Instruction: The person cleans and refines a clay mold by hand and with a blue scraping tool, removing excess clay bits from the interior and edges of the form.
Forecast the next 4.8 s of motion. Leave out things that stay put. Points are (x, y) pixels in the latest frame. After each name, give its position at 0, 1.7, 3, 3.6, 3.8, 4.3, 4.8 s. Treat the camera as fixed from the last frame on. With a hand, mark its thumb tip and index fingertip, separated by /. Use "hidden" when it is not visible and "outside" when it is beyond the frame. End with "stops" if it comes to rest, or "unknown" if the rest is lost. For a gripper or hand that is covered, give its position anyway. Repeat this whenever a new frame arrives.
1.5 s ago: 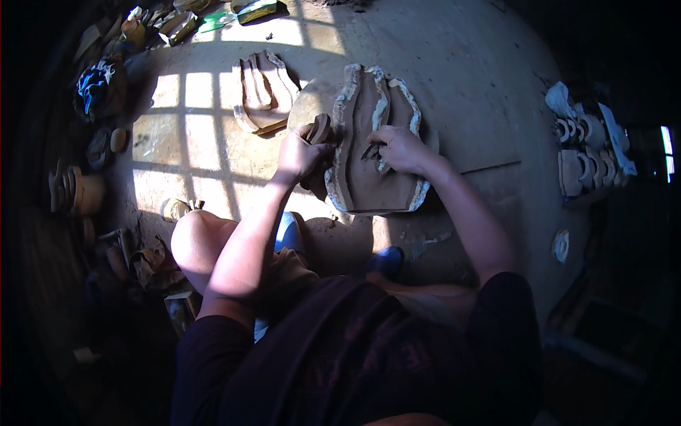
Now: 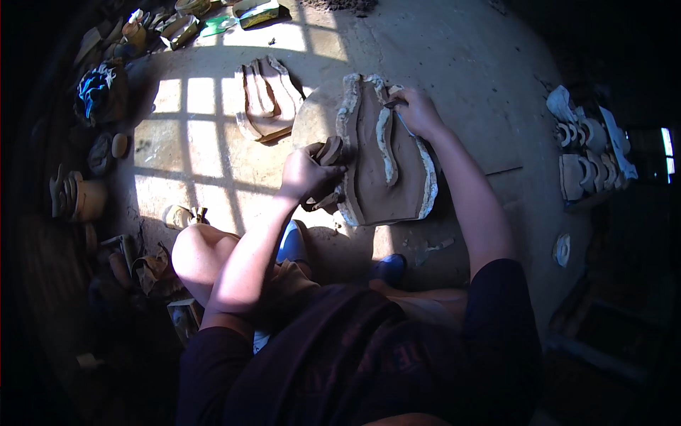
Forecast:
large clay mold with white-edged ridges: (386, 151) (425, 175) (410, 142) (340, 88) (337, 83) (333, 96) (329, 110)
round pottery turntable: (367, 149) (367, 149) (367, 149) (348, 110) (340, 108) (343, 120) (335, 131)
bunch of clay trimmings: (328, 162) (443, 272) (458, 387) hidden hidden hidden hidden
left hand: (340, 170)/(332, 149) (450, 301)/(467, 245) (435, 183)/(445, 163) (374, 68)/(360, 60) (336, 62)/(323, 64) (293, 64)/(279, 70) (286, 71)/(283, 74)
right hand: (396, 107)/(391, 99) (456, 280)/(435, 264) (425, 383)/(425, 387) (369, 414)/(364, 416) (381, 410)/(376, 413) (449, 322)/(450, 327) (455, 284)/(455, 288)

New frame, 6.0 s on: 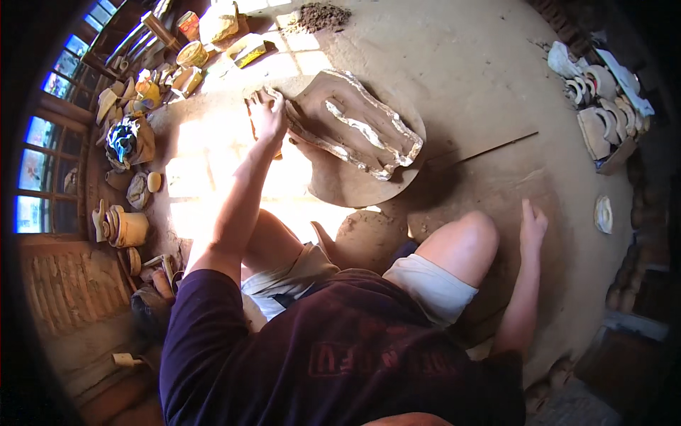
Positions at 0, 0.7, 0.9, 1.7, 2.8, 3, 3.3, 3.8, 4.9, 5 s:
large clay mold with white-edged ridges: (353, 124) (336, 119) (345, 120) (346, 119) (342, 119) stops
small piece of soft clay: hidden (318, 155) (322, 151) (320, 163) (330, 171) (332, 171) (329, 170) (332, 170) (350, 203) (354, 208)
left hand: (289, 98)/(288, 100) (327, 147)/(319, 148) (329, 145)/(328, 143) (339, 167)/(323, 153) (351, 181)/(333, 157) (353, 182)/(335, 157) (350, 180)/(335, 158) (350, 180)/(336, 157) (335, 177)/(367, 193) (340, 180)/(372, 195)
right hand: (526, 204)/(524, 215) (357, 141)/(349, 139) (360, 155)/(354, 150) (349, 151)/(344, 144) (348, 146)/(347, 141) (356, 162)/(350, 152) (364, 175)/(353, 155) (376, 199)/(363, 168) (348, 212)/(353, 188) (357, 215)/(358, 193)

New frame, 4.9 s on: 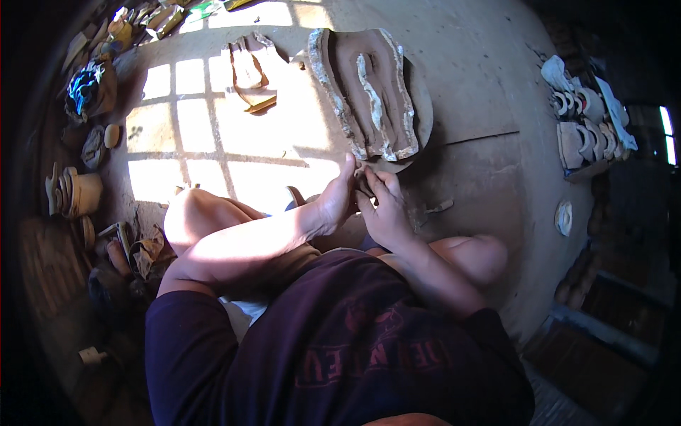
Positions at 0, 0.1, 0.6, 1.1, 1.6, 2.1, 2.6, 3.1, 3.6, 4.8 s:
large clay mold with white-edged ridges: (366, 94) (366, 94) (364, 93) (364, 91) (369, 95) (372, 98) (371, 98) (385, 102) (372, 93) (363, 93)
small piece of soft clay: (362, 184) (363, 189) (386, 179) (407, 171) (428, 162) (422, 184) (425, 198) (367, 201) (355, 189) (367, 185)
blue-bladed scraping tool: (412, 244) (412, 244) (412, 244) (412, 244) (412, 244) (412, 244) (412, 244) hidden hidden (394, 141)
left hand: (350, 153)/(377, 174) (356, 157)/(381, 176) (365, 156)/(351, 150) (369, 157)/(354, 145) (351, 154)/(337, 143) (338, 148)/(323, 139) (358, 152)/(332, 141) (384, 169)/(387, 184) (379, 162)/(371, 174) (384, 159)/(377, 178)
right hand: (360, 194)/(368, 168) (366, 196)/(369, 173) (372, 162)/(375, 153) (376, 150)/(376, 148) (439, 150)/(424, 147) (433, 174)/(424, 171) (438, 188)/(430, 185) (407, 209)/(409, 192) (404, 241)/(405, 240) (400, 152)/(401, 149)

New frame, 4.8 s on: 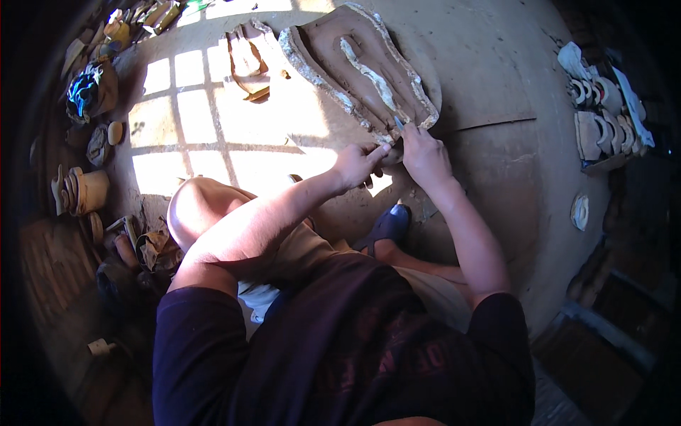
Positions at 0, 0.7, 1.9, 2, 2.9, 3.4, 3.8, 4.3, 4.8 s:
small piece of soft clay: (372, 174) (369, 175) (349, 139) (348, 138) (345, 138) (343, 136) hidden hidden hidden
blue-bladed scraping tool: (400, 126) (405, 128) (342, 195) stops
left hand: (390, 146)/(383, 166) (387, 146)/(383, 163) (371, 150)/(358, 147) (371, 149)/(358, 146) (372, 143)/(355, 150) (365, 132)/(357, 146) (361, 130)/(356, 138) (352, 119)/(344, 130) (343, 99)/(333, 113)
right hand: (408, 138)/(410, 135) (409, 138)/(415, 140) (383, 134)/(376, 120) (382, 135)/(374, 119) (390, 168)/(381, 124) (390, 160)/(373, 120) (371, 132)/(370, 95) (384, 76)/(376, 70) (414, 101)/(410, 102)

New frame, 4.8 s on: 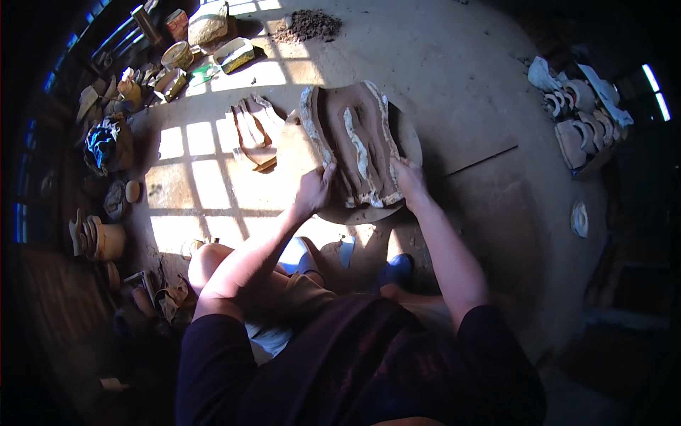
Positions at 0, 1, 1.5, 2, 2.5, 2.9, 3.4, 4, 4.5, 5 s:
small piece of soft clay: hidden (348, 177) (348, 180) (347, 184) (349, 160) (332, 150) (316, 140) (298, 137) (312, 142) (324, 143)
left hand: (335, 164)/(329, 177) (325, 132)/(360, 130) (353, 143)/(355, 120) (307, 137)/(332, 114) (333, 134)/(333, 110) (360, 148)/(349, 110) (294, 106)/(291, 97) (255, 116)/(265, 126) (281, 123)/(281, 123) (287, 116)/(289, 117)
right hand: (395, 156)/(393, 158) (344, 217)/(359, 148) (357, 179)/(368, 142) (360, 186)/(360, 138) (381, 156)/(356, 126) (387, 124)/(355, 119) (310, 152)/(309, 143) (305, 124)/(308, 118) (293, 119)/(299, 120) (313, 129)/(317, 121)

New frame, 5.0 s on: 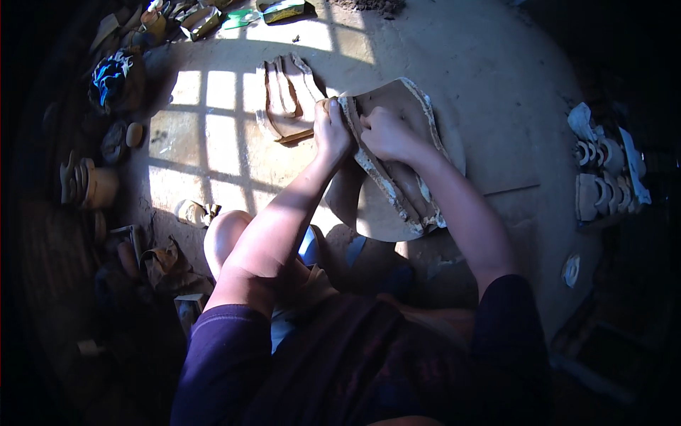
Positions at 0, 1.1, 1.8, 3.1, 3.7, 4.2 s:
right hand: (361, 129)/(365, 118) (383, 167)/(380, 155) (389, 172)/(395, 167) (398, 201)/(403, 200) (401, 220)/(409, 217) (404, 197)/(407, 193)

